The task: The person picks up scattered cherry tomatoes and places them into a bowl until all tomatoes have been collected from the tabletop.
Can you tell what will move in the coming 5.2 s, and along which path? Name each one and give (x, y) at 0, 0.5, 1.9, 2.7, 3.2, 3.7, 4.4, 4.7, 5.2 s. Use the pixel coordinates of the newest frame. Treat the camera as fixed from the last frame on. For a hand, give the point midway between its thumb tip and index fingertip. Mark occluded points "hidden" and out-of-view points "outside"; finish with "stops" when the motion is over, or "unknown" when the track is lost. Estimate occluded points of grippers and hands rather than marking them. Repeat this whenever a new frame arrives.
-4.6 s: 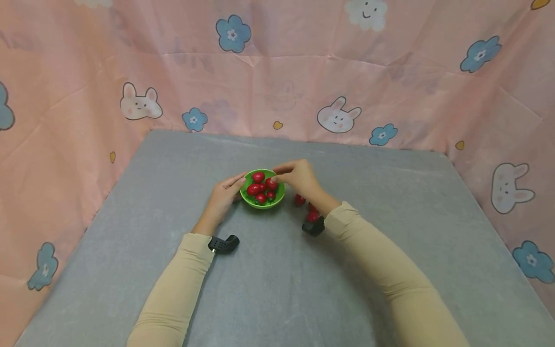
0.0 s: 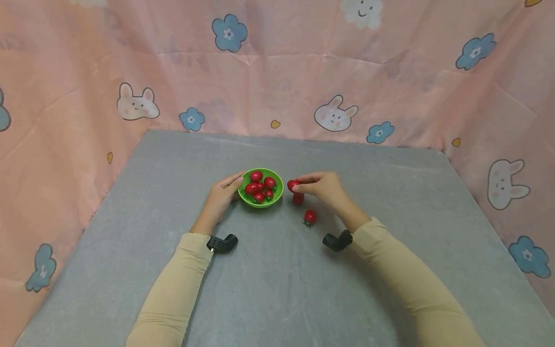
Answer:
red cherry tomato: (293, 185) (284, 183) (267, 185) (264, 191) stops
right hand: (303, 184) (292, 182) (275, 184) (272, 191) (272, 192) (277, 187) (297, 181) (305, 182) (312, 188)

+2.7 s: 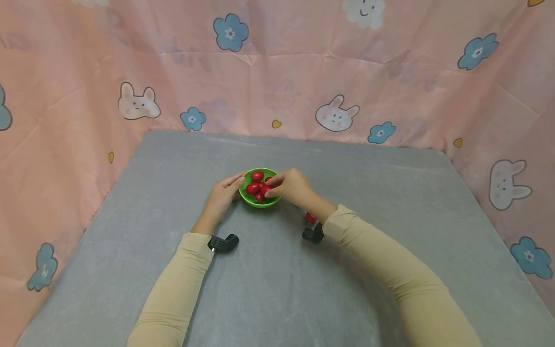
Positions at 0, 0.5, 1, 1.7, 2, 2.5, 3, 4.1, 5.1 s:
red cherry tomato: (299, 198) (299, 198) (299, 198) (299, 198) (299, 198) (299, 198) (299, 198) (299, 197) (298, 186)
right hand: (273, 191) (273, 192) (278, 187) (298, 181) (306, 182) (313, 188) (312, 191) (305, 194) (305, 183)

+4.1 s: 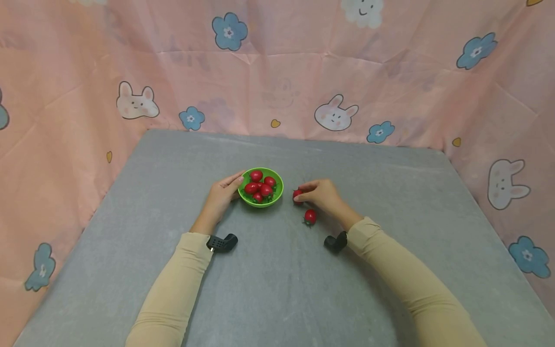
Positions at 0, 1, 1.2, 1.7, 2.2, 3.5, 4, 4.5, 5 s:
red cherry tomato: (298, 197) (297, 185) (294, 180) (284, 175) (272, 175) (264, 177) stops
right hand: (304, 193) (304, 183) (302, 178) (291, 173) (279, 174) (272, 174) (291, 175) (307, 190) (316, 200)

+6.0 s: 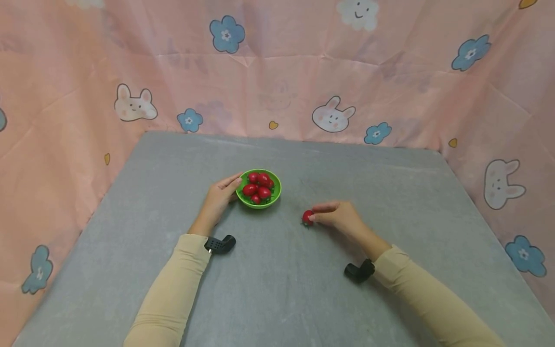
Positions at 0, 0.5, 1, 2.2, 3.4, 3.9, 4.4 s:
red cherry tomato: (308, 217) (307, 216) (305, 215) (289, 195) (271, 185) (260, 188) (257, 192)
right hand: (318, 212) (313, 213) (311, 213) (295, 193) (276, 183) (265, 187) (261, 192)

